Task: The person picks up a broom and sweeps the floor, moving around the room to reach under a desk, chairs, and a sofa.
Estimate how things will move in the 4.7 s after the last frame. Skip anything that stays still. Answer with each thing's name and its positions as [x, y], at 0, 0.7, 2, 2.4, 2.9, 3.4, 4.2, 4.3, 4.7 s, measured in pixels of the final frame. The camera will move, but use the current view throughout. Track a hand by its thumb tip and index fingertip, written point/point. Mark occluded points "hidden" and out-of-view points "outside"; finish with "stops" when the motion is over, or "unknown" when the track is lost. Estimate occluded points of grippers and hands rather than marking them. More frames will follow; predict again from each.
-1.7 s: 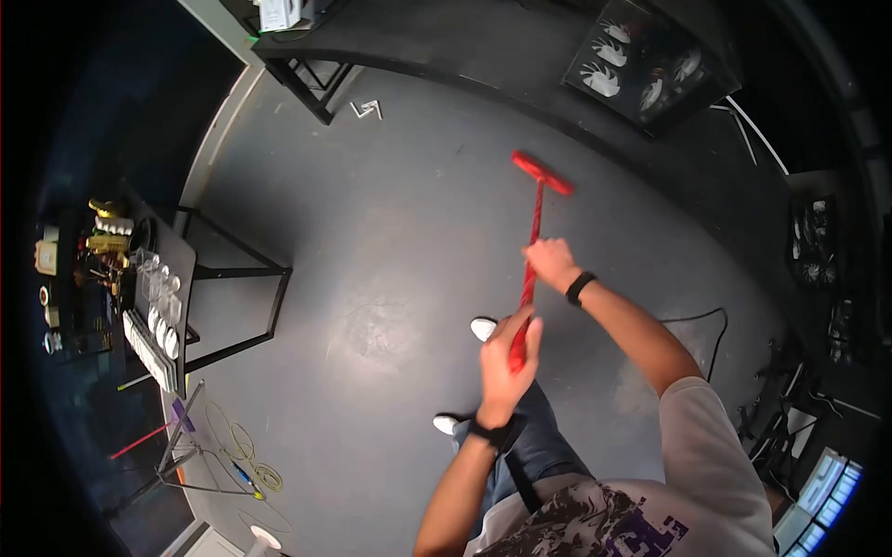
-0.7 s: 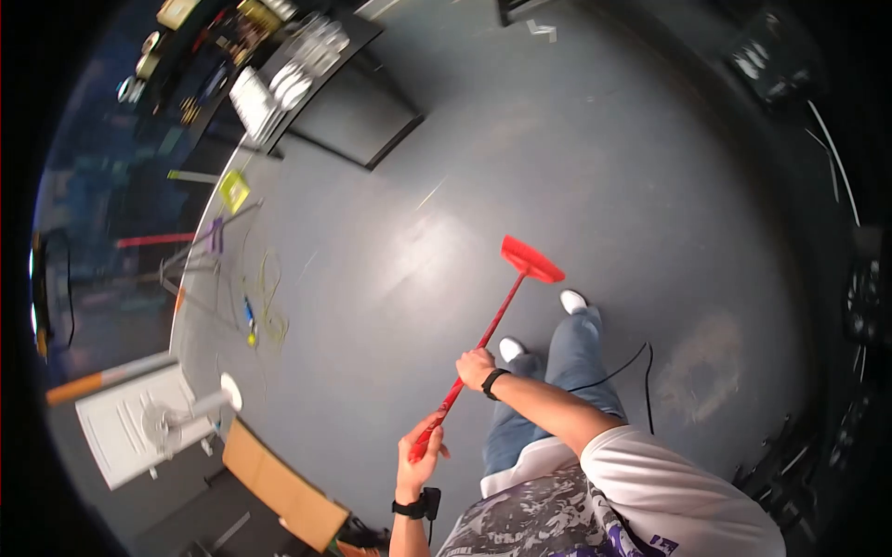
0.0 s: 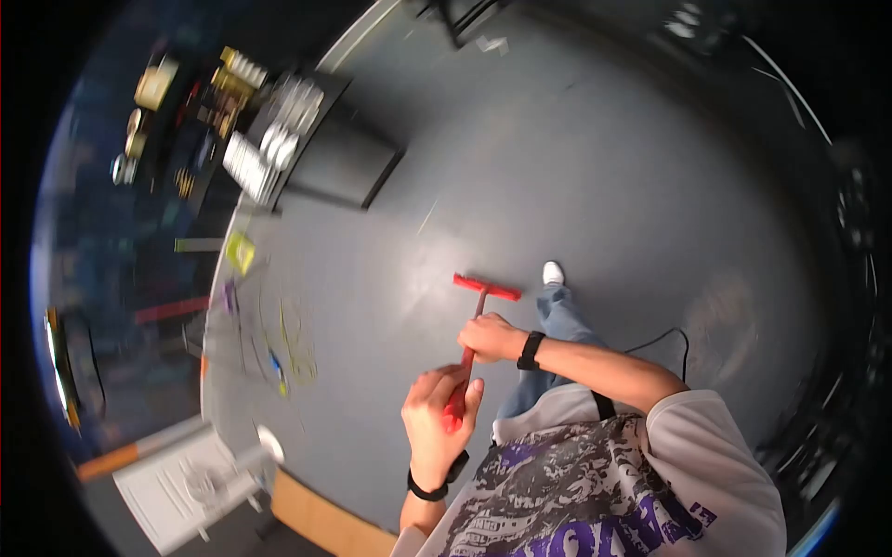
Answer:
red broom: [474, 331] [685, 121] [673, 104] [604, 232] [407, 410] [507, 381] [690, 96] [687, 97] [701, 145]
left hand: [474, 382]/[469, 376] [611, 167]/[638, 139] [650, 105]/[654, 106] [574, 231]/[577, 224] [390, 390]/[397, 379] [488, 354]/[491, 350] [683, 101]/[685, 97] [679, 101]/[681, 98] [677, 157]/[676, 146]
right hand: [474, 350]/[474, 345] [673, 145]/[678, 144] [668, 107]/[673, 107] [557, 254]/[570, 252] [349, 417]/[358, 422] [426, 383]/[444, 393] [697, 94]/[703, 96] [695, 94]/[701, 97] [704, 154]/[708, 154]

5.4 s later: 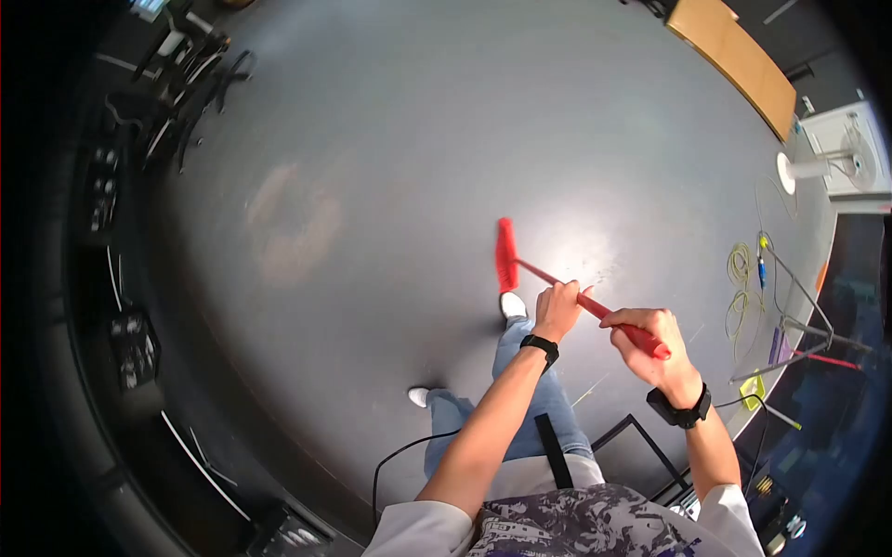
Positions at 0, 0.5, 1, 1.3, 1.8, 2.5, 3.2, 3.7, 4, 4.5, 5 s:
red broom: [560, 285] [532, 317] [259, 450] [281, 459] [282, 425] [458, 198] [263, 303] [231, 409] [252, 416] [229, 338] [305, 156]
left hand: [590, 289]/[570, 301] [550, 314]/[545, 324] [286, 437]/[283, 438] [294, 450]/[290, 454] [310, 422]/[298, 421] [508, 209]/[501, 209] [308, 310]/[306, 310] [248, 404]/[247, 405] [265, 412]/[270, 413] [265, 337]/[265, 341] [358, 171]/[359, 180]
right hand: [620, 335]/[611, 326] [537, 407]/[536, 392] [262, 472]/[258, 471] [268, 465]/[265, 463] [282, 426]/[279, 426] [477, 191]/[470, 188] [244, 357]/[243, 349] [224, 412]/[218, 410] [228, 418]/[225, 415] [215, 334]/[214, 333] [264, 149]/[264, 147]

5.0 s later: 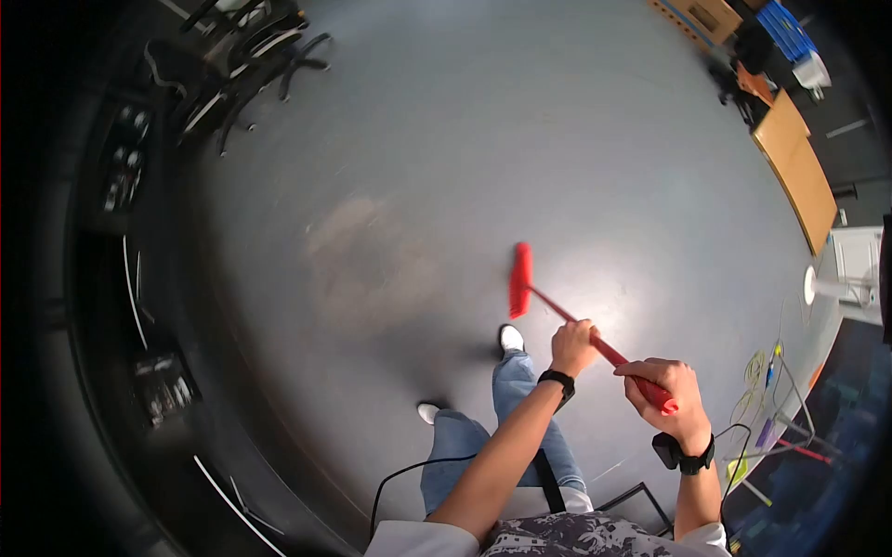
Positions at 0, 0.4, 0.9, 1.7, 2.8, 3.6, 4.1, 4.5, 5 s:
red broom: [574, 323] [636, 306] [293, 389] [271, 403] [490, 208] [220, 345] [236, 341] [257, 269] [410, 117]
left hand: [594, 331]/[589, 337] [636, 315]/[630, 319] [336, 387]/[333, 389] [290, 401]/[289, 400] [515, 230]/[511, 238] [237, 344]/[237, 345] [257, 340]/[256, 343] [301, 275]/[297, 282] [448, 144]/[442, 160]
right hand: [632, 385]/[624, 375] [648, 376]/[649, 364] [324, 439]/[312, 431] [267, 408]/[261, 405] [481, 266]/[485, 252] [213, 344]/[206, 340] [224, 334]/[222, 332] [245, 254]/[242, 251] [411, 83]/[408, 82]

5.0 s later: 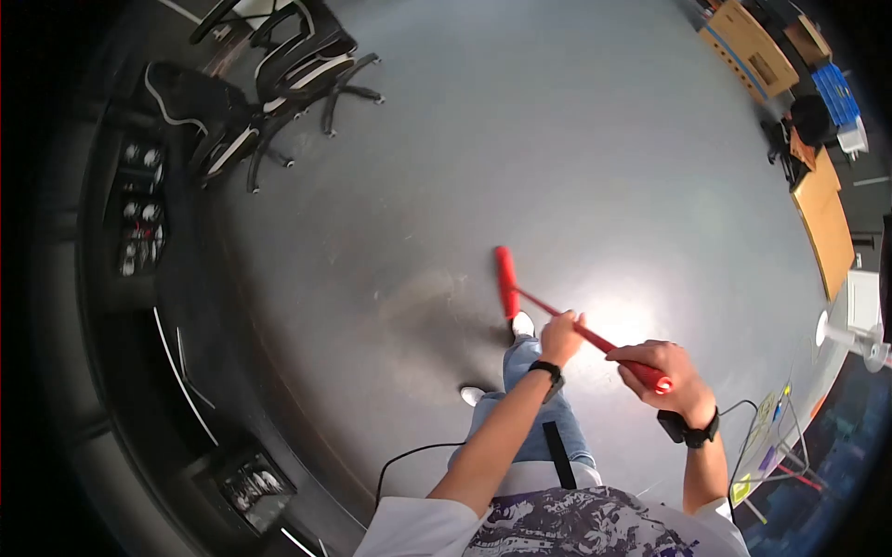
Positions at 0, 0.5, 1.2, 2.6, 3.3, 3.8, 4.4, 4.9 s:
red broom: [563, 320] [559, 300] [259, 374] [546, 179] [289, 263] [244, 333] [252, 313] [354, 188]
left hand: [580, 318]/[569, 329] [577, 306]/[570, 311] [276, 371]/[269, 373] [574, 214]/[574, 215] [330, 267]/[329, 271] [267, 339]/[266, 336] [279, 319]/[277, 319] [398, 215]/[396, 217]
right hand: [616, 375]/[609, 364] [557, 389]/[558, 375] [255, 379]/[251, 375] [563, 192]/[560, 180] [295, 281]/[291, 272] [238, 332]/[233, 331] [242, 304]/[240, 303] [361, 169]/[358, 164]

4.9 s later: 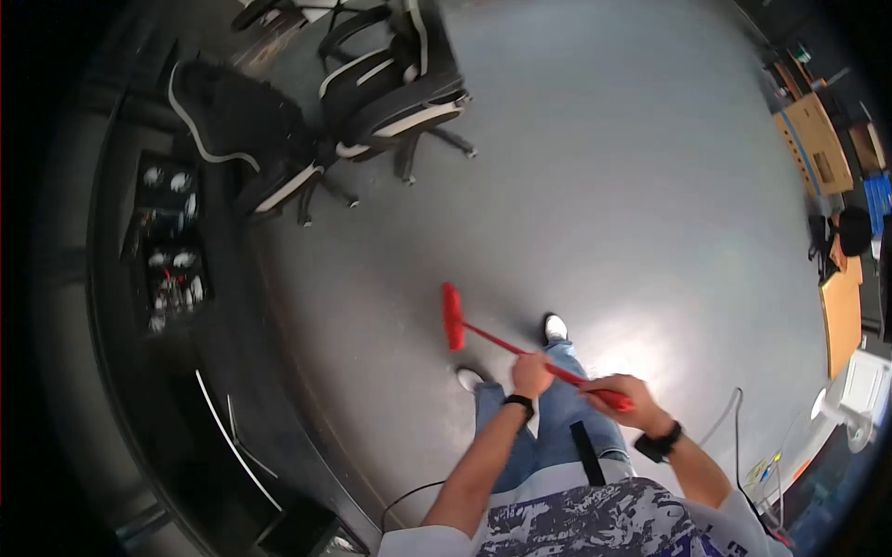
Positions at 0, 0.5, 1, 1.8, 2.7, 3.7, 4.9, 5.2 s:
red broom: [524, 355] [684, 313] [325, 335] [317, 359] [637, 206] [265, 300] [552, 133] [646, 105]
left hand: [546, 365]/[542, 365] [676, 330]/[675, 329] [371, 341]/[367, 343] [341, 362]/[338, 362] [646, 227]/[636, 238] [283, 301]/[277, 303] [570, 172]/[558, 178] [645, 143]/[637, 150]
right hand: [589, 401]/[583, 392] [709, 374]/[708, 367] [329, 382]/[330, 376] [316, 363]/[314, 358] [682, 226]/[677, 217] [259, 294]/[258, 290] [615, 108]/[606, 104] [691, 82]/[685, 79]

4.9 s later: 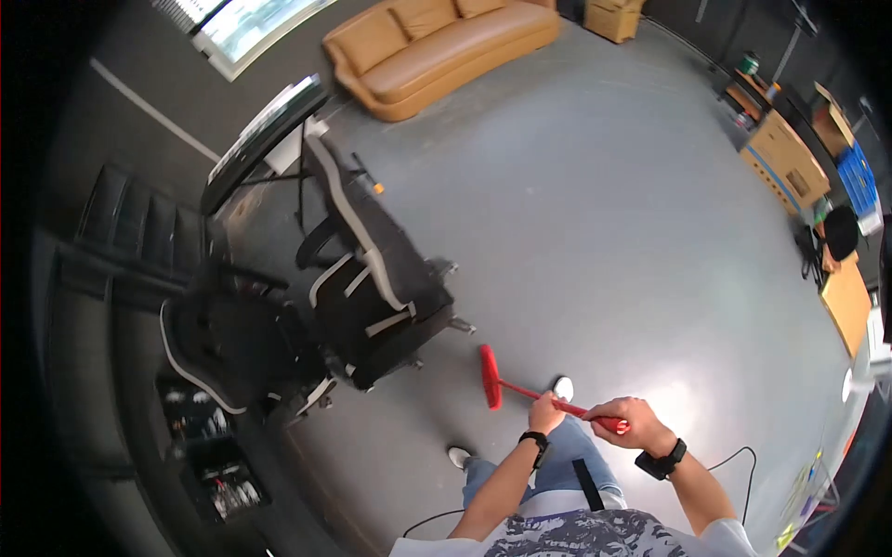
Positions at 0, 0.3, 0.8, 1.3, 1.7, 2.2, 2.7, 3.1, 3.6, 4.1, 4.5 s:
red broom: [544, 400] [628, 340] [583, 246] [517, 119] [451, 98] [422, 65] [396, 47] [370, 54] [383, 81] [408, 84] [430, 95]
left hand: [564, 399]/[554, 402] [630, 346]/[623, 354] [594, 274]/[586, 277] [529, 160]/[523, 163] [455, 91]/[460, 102] [425, 57]/[428, 68] [390, 23]/[392, 30] [364, 18]/[361, 19] [379, 64]/[380, 69] [411, 78]/[413, 80] [439, 85]/[442, 88]
right hand: [594, 430]/[587, 421] [671, 361]/[666, 354] [609, 231]/[608, 230] [555, 86]/[550, 84] [569, 32]/[568, 33] [509, 20]/[508, 23] [405, 64]/[397, 67] [389, 78]/[388, 79] [402, 94]/[394, 99] [419, 103]/[420, 104] [450, 120]/[450, 121]

